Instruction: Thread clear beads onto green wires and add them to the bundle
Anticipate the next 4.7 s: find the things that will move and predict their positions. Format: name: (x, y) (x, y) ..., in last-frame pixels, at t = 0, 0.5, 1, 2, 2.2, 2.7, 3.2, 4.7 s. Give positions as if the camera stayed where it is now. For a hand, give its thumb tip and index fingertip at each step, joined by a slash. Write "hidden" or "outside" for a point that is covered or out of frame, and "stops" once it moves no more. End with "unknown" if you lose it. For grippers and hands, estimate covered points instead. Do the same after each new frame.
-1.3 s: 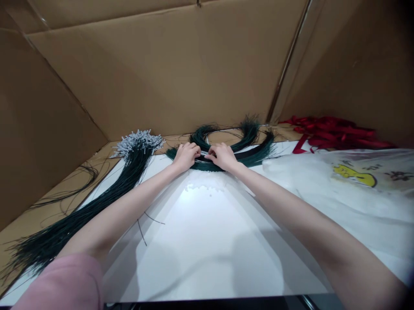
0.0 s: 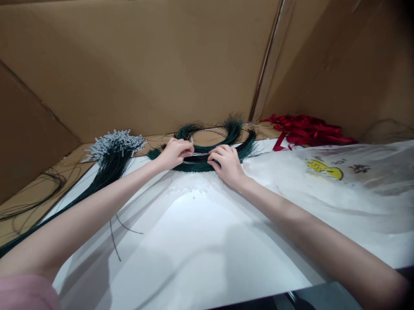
pair of thin green wires: (199, 154) (198, 157) (166, 184) (175, 270) (176, 279) (142, 296) (144, 287) (151, 294)
left hand: (189, 153)/(191, 156) (196, 158)/(191, 167) (159, 193)/(153, 209) (174, 203)/(178, 212) (174, 230)/(177, 243) (149, 267)/(146, 288) (145, 269)/(141, 290) (155, 247)/(153, 276)
right hand: (210, 161)/(209, 163) (202, 160)/(201, 164) (220, 119)/(194, 136) (187, 203)/(189, 227) (192, 207)/(192, 230) (236, 255)/(266, 275) (156, 199)/(155, 192) (162, 220)/(166, 224)

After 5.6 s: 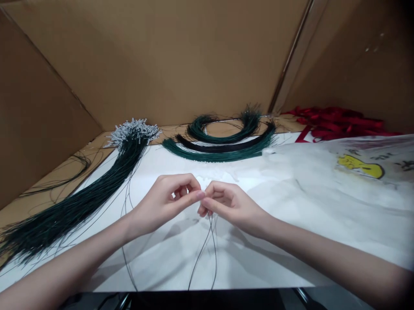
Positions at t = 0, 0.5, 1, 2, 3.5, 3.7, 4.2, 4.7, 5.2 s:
pair of thin green wires: (211, 237) (224, 230) (228, 231) (235, 228) (237, 236) (236, 238) (234, 242) stops
left hand: (205, 193)/(199, 199) (204, 186)/(198, 194) (205, 176)/(205, 179) (206, 196)/(205, 192) (210, 200)/(209, 197) stops
right hand: (199, 200)/(206, 205) (204, 204)/(211, 207) (205, 204)/(212, 209) (210, 199)/(216, 207) (211, 206)/(218, 211) (210, 207)/(218, 210) (210, 206)/(217, 211) (211, 206)/(216, 216) (211, 206)/(216, 217)

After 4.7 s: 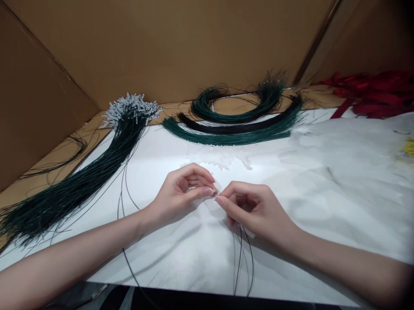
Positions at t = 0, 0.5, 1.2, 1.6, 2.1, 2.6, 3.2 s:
left hand: (216, 191)/(212, 183) (217, 193)/(214, 185) (210, 193)/(216, 187) (212, 197)/(217, 191) (212, 198)/(215, 189) (208, 173)/(214, 170) (209, 176)/(214, 177)

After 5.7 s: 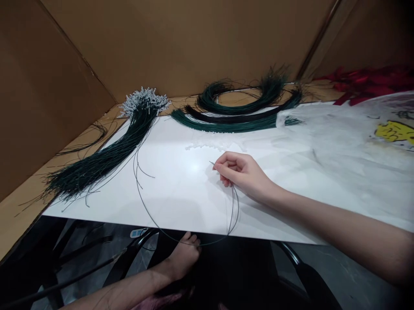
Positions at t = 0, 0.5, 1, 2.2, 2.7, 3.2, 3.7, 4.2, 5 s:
pair of thin green wires: (229, 232) (230, 232) (233, 232) (232, 229) (233, 216) (233, 200) stops
left hand: (196, 255)/(196, 255) (194, 271)/(195, 267) (185, 265)/(187, 265) unknown

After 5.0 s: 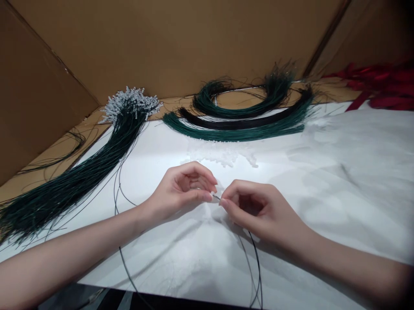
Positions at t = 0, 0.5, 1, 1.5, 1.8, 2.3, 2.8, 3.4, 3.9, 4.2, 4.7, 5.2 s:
pair of thin green wires: (257, 258) (257, 258) (257, 256) (257, 255) (256, 256) (257, 258) (255, 258) (254, 256) (245, 255) (245, 255) (248, 256) (249, 255)
left hand: (216, 198)/(214, 183) (216, 197)/(214, 182) (216, 200)/(215, 184) (217, 200)/(218, 189) (216, 195)/(218, 186) (214, 195)/(219, 186) (215, 190)/(216, 178) (202, 167)/(204, 159) (197, 161)/(201, 160) (203, 166)/(200, 164) (201, 166)/(199, 168) (200, 168)/(201, 170)
right hand: (221, 205)/(226, 213) (221, 205)/(225, 213) (222, 205)/(226, 213) (222, 204)/(225, 213) (220, 197)/(223, 206) (218, 198)/(222, 198) (221, 196)/(226, 207) (220, 195)/(224, 206) (219, 199)/(218, 207) (220, 200)/(219, 207) (220, 197)/(225, 208) (219, 196)/(223, 203)

